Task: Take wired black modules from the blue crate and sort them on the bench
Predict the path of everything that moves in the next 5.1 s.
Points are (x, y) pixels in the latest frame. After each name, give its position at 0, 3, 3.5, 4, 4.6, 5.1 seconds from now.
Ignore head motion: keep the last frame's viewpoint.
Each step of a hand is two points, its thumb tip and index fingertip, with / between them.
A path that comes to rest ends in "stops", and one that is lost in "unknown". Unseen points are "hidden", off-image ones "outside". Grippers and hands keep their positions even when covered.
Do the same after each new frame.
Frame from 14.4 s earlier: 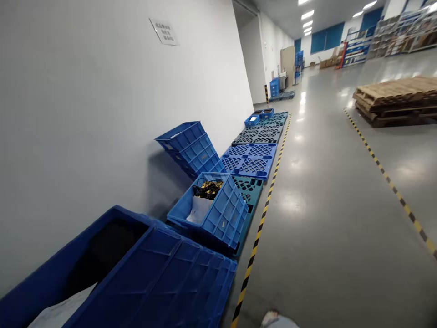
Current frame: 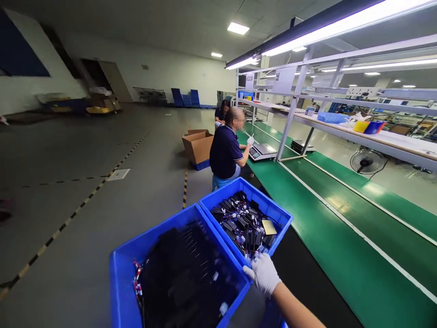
cart with two blue crates: (218, 248) (210, 257) (210, 257) (210, 257) hidden hidden
wired black module: hidden hidden hidden (411, 281) outside outside
wired black module: hidden hidden hidden (408, 285) outside outside

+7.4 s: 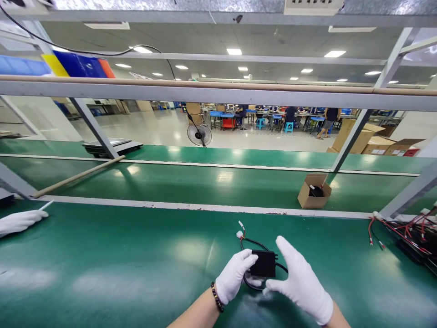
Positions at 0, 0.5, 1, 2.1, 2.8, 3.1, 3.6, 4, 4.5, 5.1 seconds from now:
wired black module: (263, 263) (270, 269) (283, 267) (292, 265) (279, 261) stops
wired black module: hidden (255, 272) (260, 264) (237, 251) (237, 258) (244, 264) (266, 290) (282, 260) (289, 270) (300, 285)
left hand: (259, 255)/(263, 258) (255, 246)/(265, 259) (270, 280)/(255, 246) (233, 259)/(237, 242) (237, 267)/(238, 248) (241, 271)/(245, 254) (250, 285)/(265, 284) (283, 274)/(281, 250) (287, 255)/(293, 282) (292, 264)/(298, 306)
right hand: (272, 279)/(278, 241) (275, 282)/(275, 255) (291, 278)/(288, 253) (296, 274)/(294, 251) (288, 260)/(277, 259) (283, 267)/(281, 283) (306, 298)/(306, 304) (320, 271)/(317, 282) (329, 253)/(320, 262) (328, 247)/(319, 257)

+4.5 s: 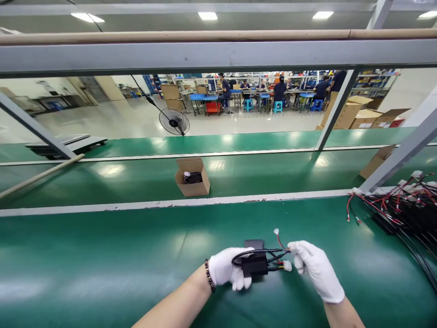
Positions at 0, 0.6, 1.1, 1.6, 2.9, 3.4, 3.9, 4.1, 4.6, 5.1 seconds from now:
wired black module: (255, 264) (264, 279) (259, 251) (255, 249) hidden hidden hidden hidden hidden hidden
left hand: (254, 248)/(261, 274) (258, 258)/(261, 301) (259, 273)/(256, 236) (255, 266)/(255, 236) unknown
right hand: (295, 242)/(289, 250) (298, 234)/(290, 244) (310, 271)/(299, 255) (288, 262)/(283, 257) outside outside unknown

